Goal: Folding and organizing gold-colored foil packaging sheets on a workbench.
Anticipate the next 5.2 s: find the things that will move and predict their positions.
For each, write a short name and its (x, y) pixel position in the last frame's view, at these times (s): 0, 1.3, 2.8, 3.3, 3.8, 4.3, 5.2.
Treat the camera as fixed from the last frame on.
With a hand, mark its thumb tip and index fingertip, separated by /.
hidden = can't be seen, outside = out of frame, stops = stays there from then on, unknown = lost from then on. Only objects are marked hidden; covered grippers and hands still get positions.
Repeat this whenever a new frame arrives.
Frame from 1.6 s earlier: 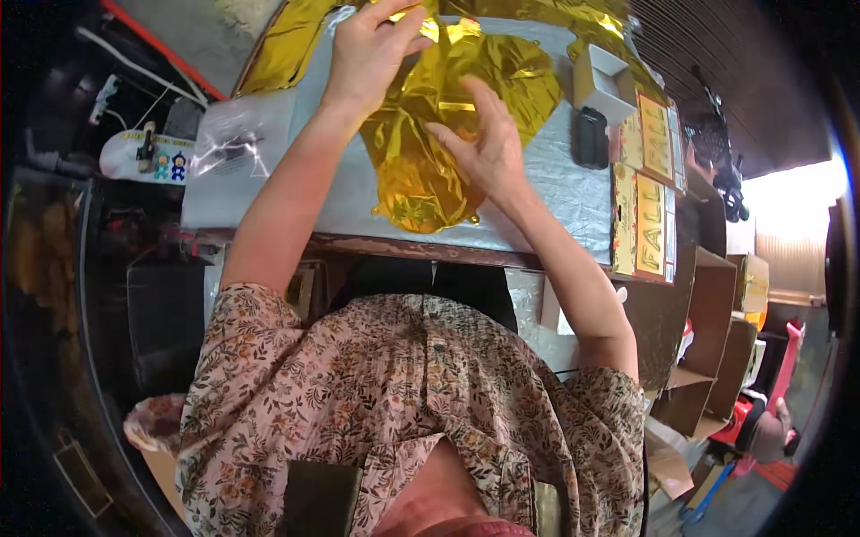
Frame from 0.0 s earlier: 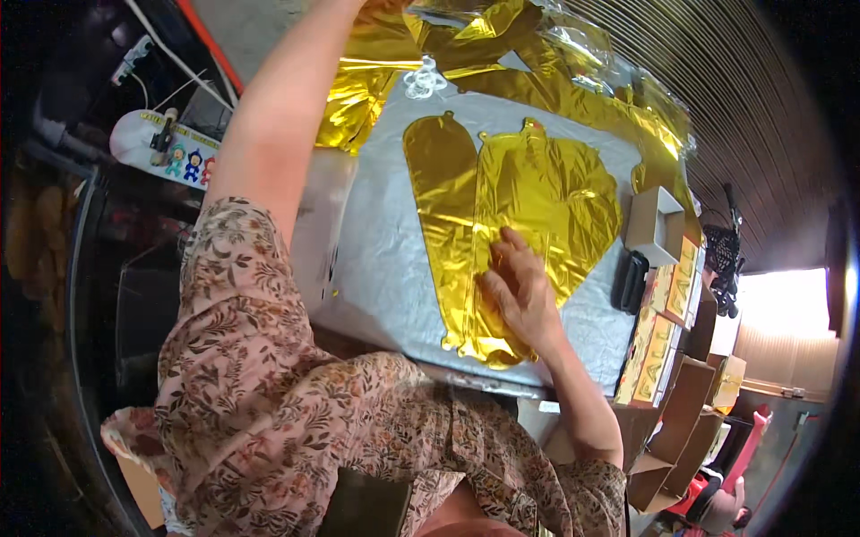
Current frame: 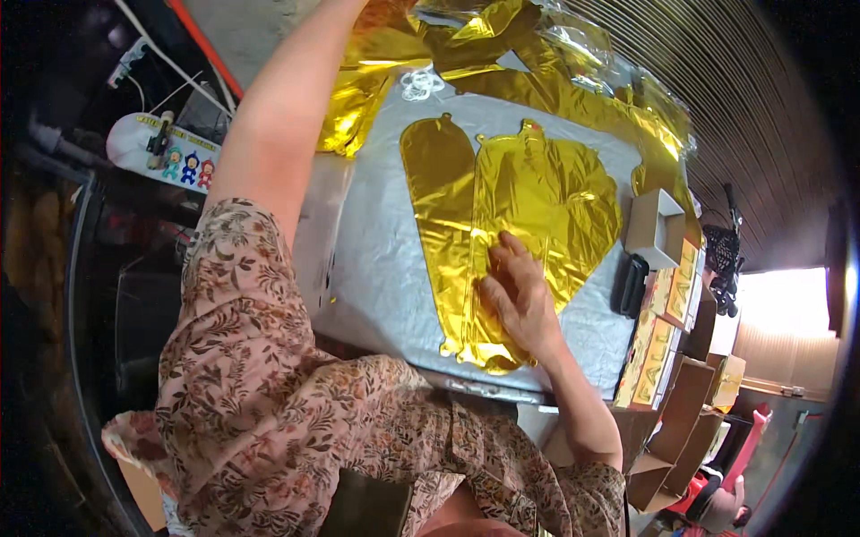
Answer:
left hand: outside (376, 11)/(382, 13) (484, 178)/(451, 175) (486, 169)/(466, 146) (476, 179)/(464, 138) (468, 214)/(463, 183) (479, 229)/(480, 204)
right hand: (490, 284)/(500, 253) (490, 286)/(501, 252) (511, 298)/(529, 259) (507, 293)/(527, 257) (509, 295)/(529, 257) (502, 292)/(528, 254) (516, 298)/(536, 261)

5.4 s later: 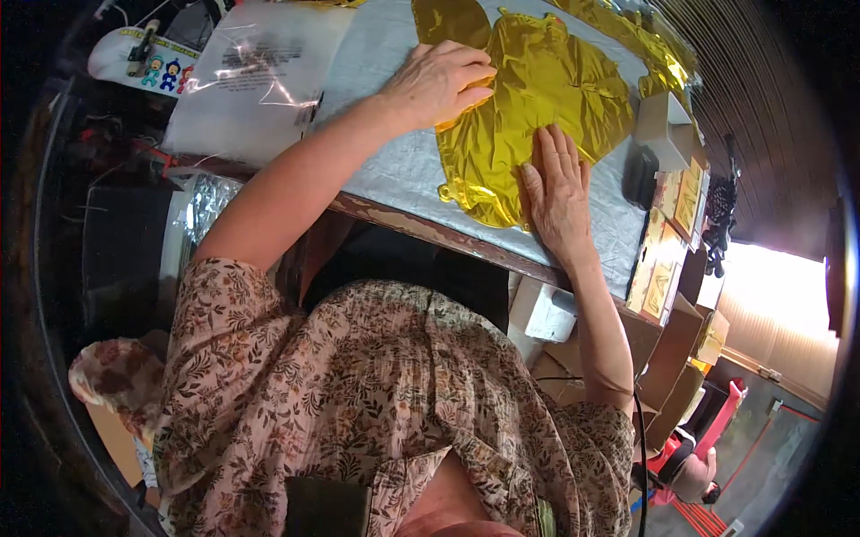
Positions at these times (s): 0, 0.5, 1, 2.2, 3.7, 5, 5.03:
crinkled gold foil balloon sheet: hidden hidden hidden hidden (683, 136) (674, 84) (675, 84)
left hand: (484, 93)/(488, 71) (486, 94)/(496, 75) (486, 97)/(494, 73) (491, 98)/(491, 69) (672, 135)/(670, 137) (703, 82)/(701, 76) (701, 71)/(701, 63)

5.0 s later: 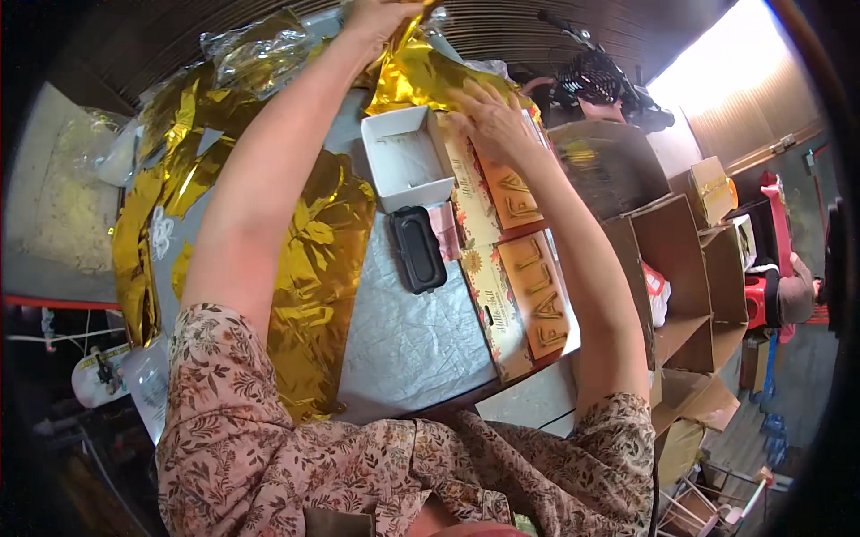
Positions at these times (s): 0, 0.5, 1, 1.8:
crinkled gold foil balloon sheet: (410, 56) (313, 15) (335, 25) (254, 38)
left hand: (412, 11)/(409, 2) (306, 11)/(302, 19) (326, 11)/(321, 11) unknown

